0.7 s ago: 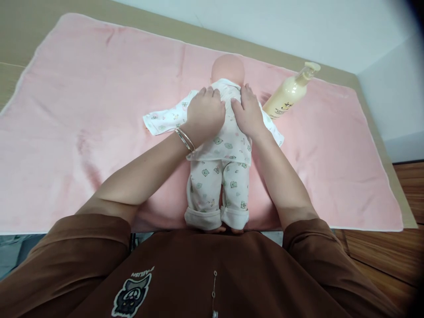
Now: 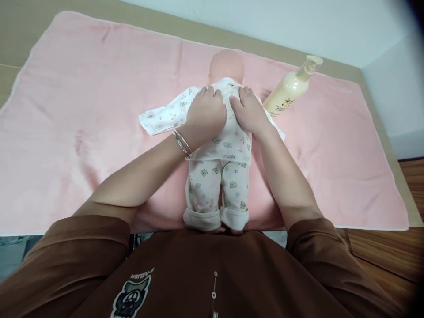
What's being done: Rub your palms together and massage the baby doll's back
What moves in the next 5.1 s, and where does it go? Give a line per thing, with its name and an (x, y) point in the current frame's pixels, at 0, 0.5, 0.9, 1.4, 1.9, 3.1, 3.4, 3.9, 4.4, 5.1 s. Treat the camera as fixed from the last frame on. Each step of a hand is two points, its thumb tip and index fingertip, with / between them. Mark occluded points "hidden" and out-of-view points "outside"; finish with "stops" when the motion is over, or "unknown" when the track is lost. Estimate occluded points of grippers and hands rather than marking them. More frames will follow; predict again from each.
left hand: (219, 105)/(223, 107) (222, 105)/(228, 103) (219, 99)/(218, 98) (216, 96)/(220, 99) (217, 98)/(219, 91) (221, 102)/(221, 105) (221, 103)/(221, 100) (221, 103)/(221, 102) (221, 106)/(222, 103) (221, 98)/(220, 96)
right hand: (231, 97)/(232, 96) (231, 98)/(229, 102) (228, 103)/(231, 109) (222, 103)/(227, 98) (226, 91)/(233, 98) (227, 102)/(234, 93) (231, 106)/(231, 94) (230, 99)/(228, 96) (230, 100)/(225, 98) (228, 94)/(232, 100)

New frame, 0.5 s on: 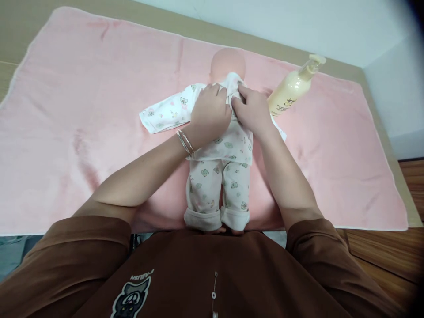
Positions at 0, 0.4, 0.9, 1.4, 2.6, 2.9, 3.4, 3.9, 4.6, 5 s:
left hand: (223, 105)/(230, 102) (221, 98)/(220, 97) (217, 95)/(221, 98) (218, 97)/(220, 90) (223, 101)/(223, 105) (223, 102)/(223, 99) (223, 103)/(223, 102) (223, 105)/(224, 102) (222, 97)/(222, 95) (221, 97)/(221, 91)
right hand: (233, 97)/(231, 101) (230, 102)/(233, 109) (224, 102)/(229, 97) (228, 90)/(235, 97) (229, 101)/(235, 93) (233, 106)/(233, 93) (232, 98)/(230, 95) (232, 99)/(227, 97) (230, 93)/(234, 100) (229, 92)/(235, 96)

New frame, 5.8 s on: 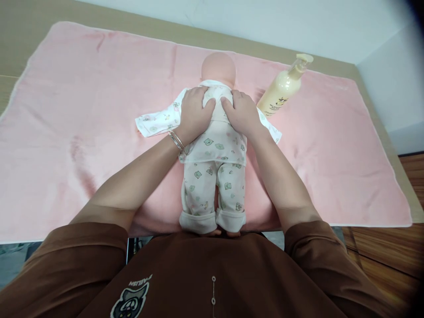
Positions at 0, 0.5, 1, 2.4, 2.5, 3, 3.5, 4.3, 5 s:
left hand: (212, 101)/(213, 94) (220, 107)/(222, 103) (210, 99)/(213, 100) (213, 98)/(213, 91) (214, 99)/(213, 90) (214, 96)/(213, 89) (213, 98)/(213, 89) (215, 97)/(215, 90) (213, 96)/(211, 99)
right hand: (220, 95)/(228, 98) (221, 95)/(227, 97) (218, 106)/(215, 96) (224, 100)/(225, 105) (224, 95)/(226, 101) (224, 93)/(227, 93) (223, 93)/(227, 94) (223, 92)/(227, 93) (218, 103)/(226, 105)

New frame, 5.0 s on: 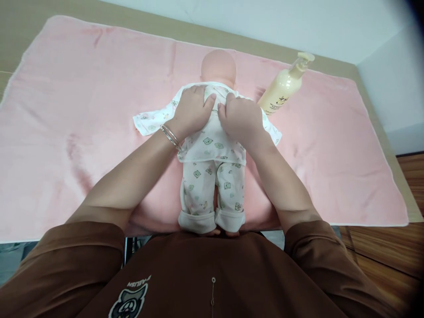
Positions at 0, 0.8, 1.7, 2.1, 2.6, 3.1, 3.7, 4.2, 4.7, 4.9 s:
left hand: (213, 94)/(211, 97) (217, 107)/(218, 103) (216, 100)/(218, 100) (213, 96)/(212, 92) (211, 97)/(212, 92) (211, 96)/(212, 91) (211, 96)/(212, 92) (229, 49)/(224, 37) outside/(288, 41) outside/(287, 44)
right hand: (218, 102)/(226, 104) (224, 96)/(228, 98) (220, 101)/(226, 95) (226, 92)/(228, 100) (230, 90)/(226, 87) (224, 100)/(221, 85) (223, 101)/(217, 86) (214, 108)/(211, 93) (311, 59)/(309, 36) (296, 70)/(301, 39)

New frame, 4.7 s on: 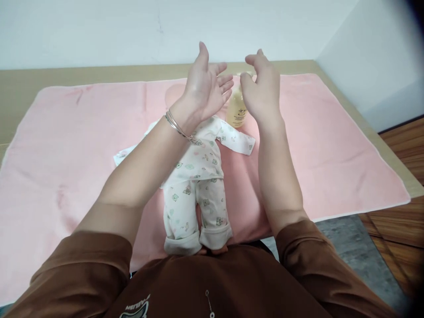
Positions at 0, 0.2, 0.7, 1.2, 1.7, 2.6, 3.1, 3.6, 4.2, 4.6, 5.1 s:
left hand: (203, 37)/(229, 65) (202, 39)/(230, 68) (158, 73)/(194, 83) (42, 44)/(139, 56) (97, 93)/(134, 84) (159, 130)/(171, 123) (53, 104)/(103, 86) unknown
right hand: (248, 77)/(241, 59) (243, 86)/(239, 61) (237, 92)/(231, 72) (242, 89)/(235, 75) (217, 97)/(207, 62) (132, 117)/(136, 100) (73, 238)/(61, 126) (109, 160)/(119, 87) (141, 150)/(122, 87) (113, 164)/(96, 102) (105, 175)/(75, 106)

